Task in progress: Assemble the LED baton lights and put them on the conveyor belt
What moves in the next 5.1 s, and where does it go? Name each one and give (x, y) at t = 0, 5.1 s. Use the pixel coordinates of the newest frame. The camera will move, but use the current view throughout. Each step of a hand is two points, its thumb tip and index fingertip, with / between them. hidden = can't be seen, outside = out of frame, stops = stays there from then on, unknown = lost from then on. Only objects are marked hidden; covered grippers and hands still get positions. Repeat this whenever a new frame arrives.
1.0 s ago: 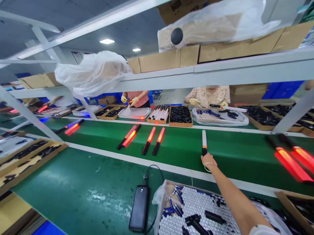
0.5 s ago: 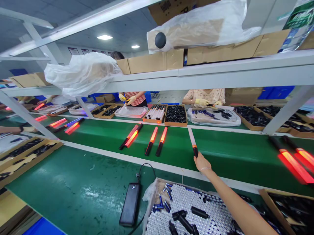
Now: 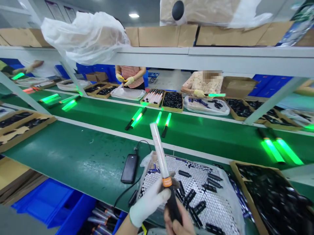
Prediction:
left hand: (170, 189)/(174, 172) (107, 234)/outside
right hand: (182, 216)/(167, 201) (110, 231)/(114, 215)

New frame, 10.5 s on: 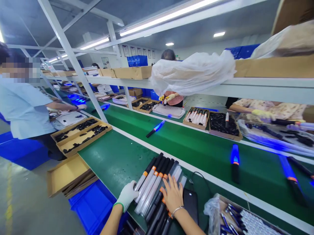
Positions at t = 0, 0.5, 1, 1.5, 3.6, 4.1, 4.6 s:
LED baton with black handle: hidden (154, 199) outside (217, 217) (224, 203) (232, 203) (226, 206)
small blue battery: hidden hidden hidden hidden (224, 217) (235, 232) hidden
left hand: (135, 193)/(137, 185) (142, 188)/(148, 189) outside (230, 229)/(207, 209) (234, 231)/(213, 211) (226, 228)/(221, 214) (231, 232)/(214, 207)
right hand: (163, 188)/(163, 179) (193, 191)/(180, 187) outside (230, 213)/(223, 208) (229, 221)/(222, 218) outside/(232, 228) (226, 215)/(227, 219)

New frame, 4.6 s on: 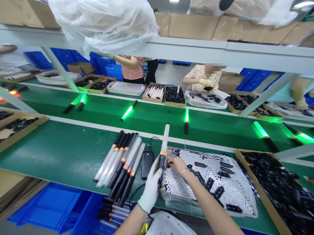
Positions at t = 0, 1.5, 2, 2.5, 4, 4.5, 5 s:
LED baton with black handle: (163, 155) hidden (165, 153) hidden hidden (227, 153) (200, 155)
small blue battery: hidden (175, 167) (163, 174) hidden hidden hidden hidden
black battery cover: hidden hidden hidden hidden (287, 168) (239, 177) (189, 183)
right hand: (169, 161)/(169, 163) (178, 167)/(176, 163) (167, 177)/(162, 173) (176, 187)/(174, 180) (290, 163)/(277, 163) (235, 178)/(231, 172) (185, 188)/(182, 182)

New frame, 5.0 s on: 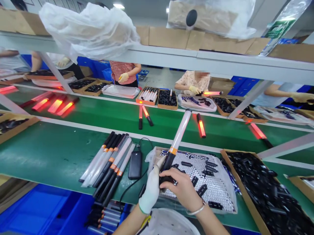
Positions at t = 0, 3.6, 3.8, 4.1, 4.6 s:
LED baton with black handle: (173, 151) (183, 129) stops
right hand: (160, 183)/(159, 178) (156, 181)/(150, 177) (156, 179)/(151, 177) (151, 179)/(147, 179) (163, 155)/(162, 155)

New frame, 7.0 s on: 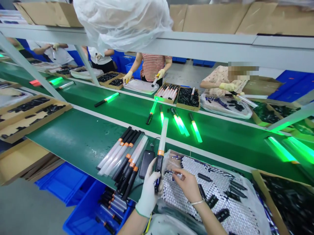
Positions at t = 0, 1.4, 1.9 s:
LED baton with black handle: (161, 154) (175, 163) (206, 161)
small blue battery: (173, 172) (171, 183) hidden
left hand: (160, 172)/(156, 159) (175, 182)/(170, 168) (212, 185)/(196, 167)
right hand: (174, 174)/(172, 171) (172, 188)/(173, 178) (289, 218)/(277, 208)

